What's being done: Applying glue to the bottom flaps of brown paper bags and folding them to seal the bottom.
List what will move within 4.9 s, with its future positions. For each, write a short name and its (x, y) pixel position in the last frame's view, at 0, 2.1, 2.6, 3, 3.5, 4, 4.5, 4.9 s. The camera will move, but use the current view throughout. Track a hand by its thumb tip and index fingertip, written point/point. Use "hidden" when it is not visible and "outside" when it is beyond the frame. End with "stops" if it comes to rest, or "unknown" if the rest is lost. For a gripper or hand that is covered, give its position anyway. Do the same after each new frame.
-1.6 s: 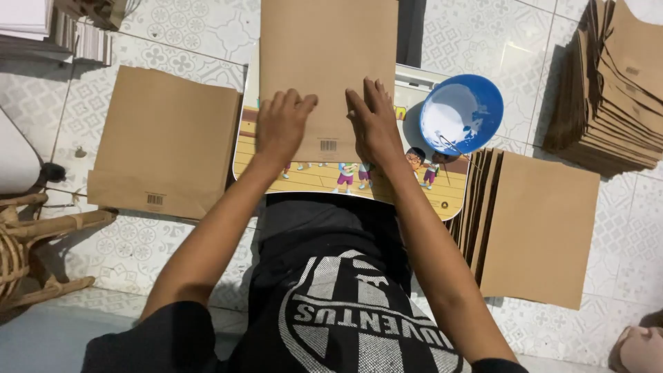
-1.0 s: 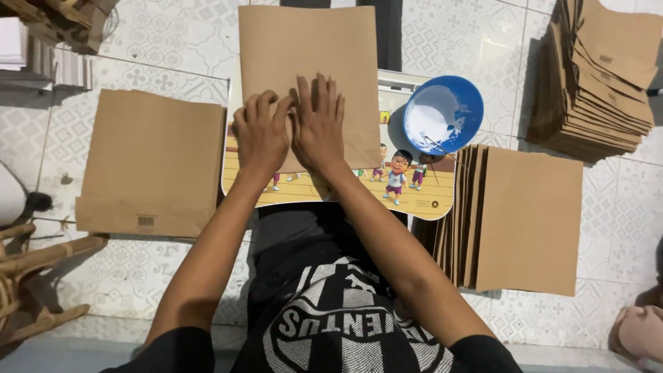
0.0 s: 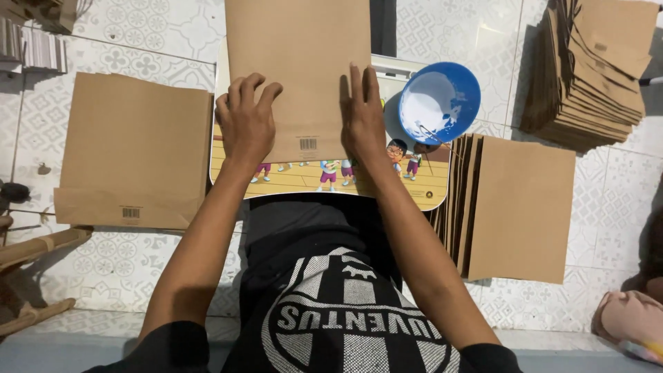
brown paper bag: (300, 75) (228, 78) (171, 173) (164, 195) (162, 193) (166, 197) (145, 151) (145, 151)
left hand: (266, 106)/(277, 89) (220, 164)/(222, 163) (147, 243)/(144, 240) (145, 254)/(115, 265) (139, 246)/(112, 255) (143, 238)/(106, 255) (91, 209)/(63, 196) (104, 207)/(75, 192)

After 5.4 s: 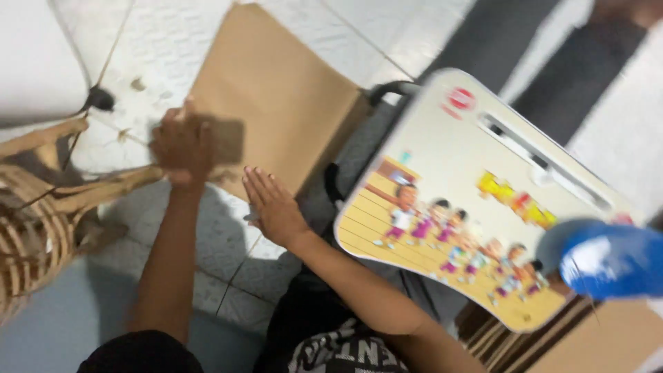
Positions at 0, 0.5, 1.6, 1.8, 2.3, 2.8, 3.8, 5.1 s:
brown paper bag: (611, 342) (611, 342) (613, 311) (633, 325) outside (567, 234) (556, 144) (530, 164)
left hand: (205, 124)/(190, 109) (268, 83)/(265, 80) (607, 338)/(568, 297) (612, 337)/(584, 296) outside (613, 200)/(592, 187) (478, 173)/(482, 174) (447, 220)/(480, 179)
right hand: (249, 227)/(244, 180) (431, 352)/(403, 311) (608, 349)/(619, 359) outside outside (645, 258)/outside (549, 227)/(556, 225) (510, 248)/(550, 218)

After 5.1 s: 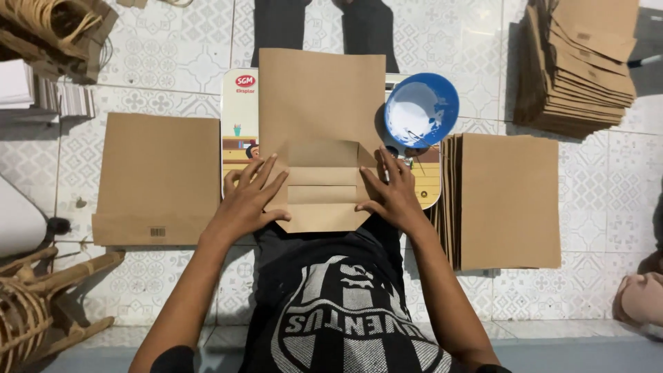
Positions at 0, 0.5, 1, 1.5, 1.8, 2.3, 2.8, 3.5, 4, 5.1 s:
brown paper bag: (322, 140) (322, 138) (320, 132) (318, 130) (318, 129) (318, 127) (319, 127) (316, 128) (317, 120) (321, 123)
left hand: (287, 213)/(286, 172) (296, 196)/(288, 167) (294, 188)/(285, 162) (294, 184)/(284, 161) (294, 185)/(284, 160) (294, 183)/(285, 160) (295, 183)/(285, 160) (294, 183)/(285, 159) (296, 178)/(285, 155) (295, 178)/(287, 154)
right hand: (353, 205)/(360, 167) (359, 197)/(367, 166) (433, 163)/(446, 155) (453, 159)/(454, 153) (452, 158)/(450, 155) (442, 157)/(439, 155) (429, 156)/(432, 160) (437, 153)/(439, 164) (432, 155)/(432, 165) (440, 153)/(441, 168)

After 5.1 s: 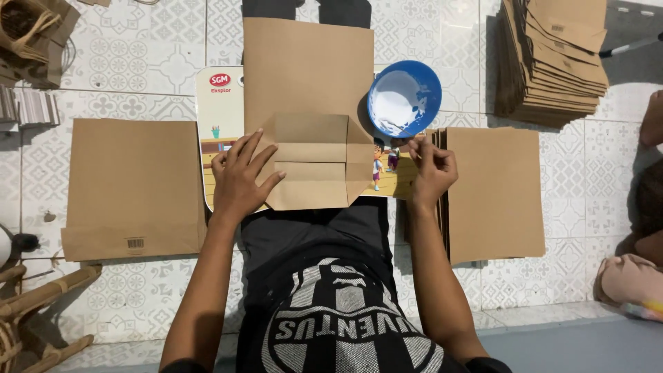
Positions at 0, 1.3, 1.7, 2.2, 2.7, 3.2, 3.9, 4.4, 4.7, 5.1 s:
thin metal glue spoon: (398, 133) (388, 125) (410, 114) (375, 137) (379, 135) (377, 143) (379, 144) (378, 145) (378, 145) (363, 130)
right hand: (429, 138)/(431, 153) (402, 132)/(404, 132) (440, 129)/(441, 141) (398, 145)/(403, 155) (400, 149)/(404, 157) (392, 158)/(396, 163) (394, 156)/(398, 162) (392, 158)/(396, 164) (393, 158)/(397, 164) (379, 143)/(383, 149)

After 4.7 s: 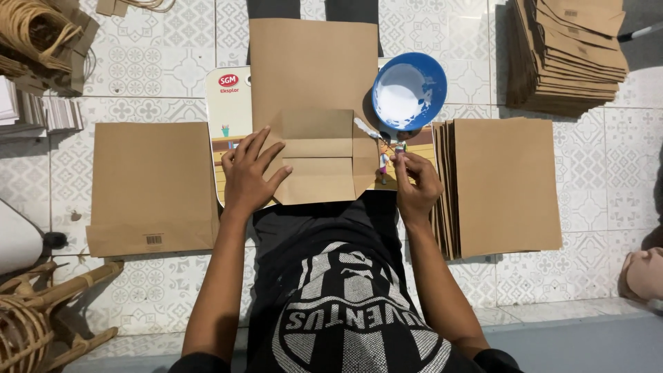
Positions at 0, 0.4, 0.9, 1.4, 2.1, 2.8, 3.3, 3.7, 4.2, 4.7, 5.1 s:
thin metal glue spoon: (384, 142) (369, 126) (376, 130) (377, 145) (282, 145) (281, 141) (282, 132) (278, 141) (281, 136) (287, 126) (271, 145)
left hand: (292, 168)/(283, 147) (292, 168)/(282, 148) (292, 167)/(281, 147) (287, 166)/(279, 144) (273, 159)/(254, 140) (275, 159)/(250, 136) (272, 159)/(245, 133) (273, 159)/(244, 132) (270, 156)/(243, 131) stops
right hand: (399, 155)/(403, 160) (385, 139)/(388, 145) (394, 145)/(398, 150) (399, 158)/(404, 162) (300, 149)/(310, 155) (287, 150)/(297, 160) (291, 140)/(301, 150) (287, 144)/(297, 154) (290, 147)/(300, 158) (296, 137)/(307, 151) (280, 152)/(293, 165)

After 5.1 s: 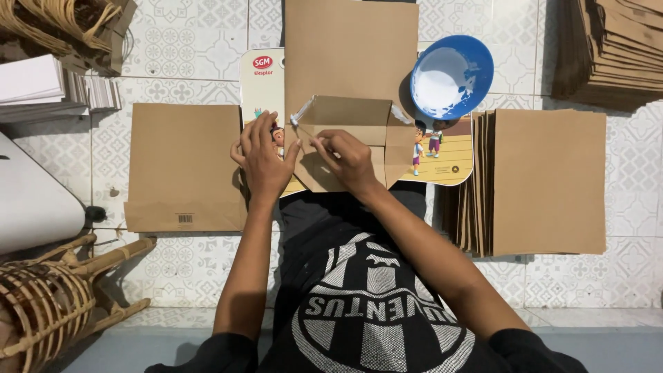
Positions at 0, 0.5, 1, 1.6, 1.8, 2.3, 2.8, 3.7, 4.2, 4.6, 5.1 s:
thin metal glue spoon: (305, 131) (313, 127) (322, 112) (319, 112) (305, 128) (389, 98) (463, 97) (452, 110) stops
left hand: (301, 140)/(276, 115) (301, 141)/(276, 116) (300, 141)/(276, 117) (300, 141)/(276, 117) (299, 141)/(275, 116) (300, 143)/(276, 118) (294, 143)/(278, 119) (294, 146)/(283, 127) (294, 146)/(290, 137) (301, 154)/(296, 144) (301, 151)/(294, 143)
right hand: (314, 137)/(327, 151) (321, 136)/(330, 149) (332, 123)/(340, 135) (325, 130)/(331, 136) (314, 140)/(320, 146) (409, 112)/(408, 127) (468, 96)/(476, 96) (397, 153)/(412, 124) (396, 148)/(396, 138) (347, 136)/(351, 134) (290, 132)/(294, 101)

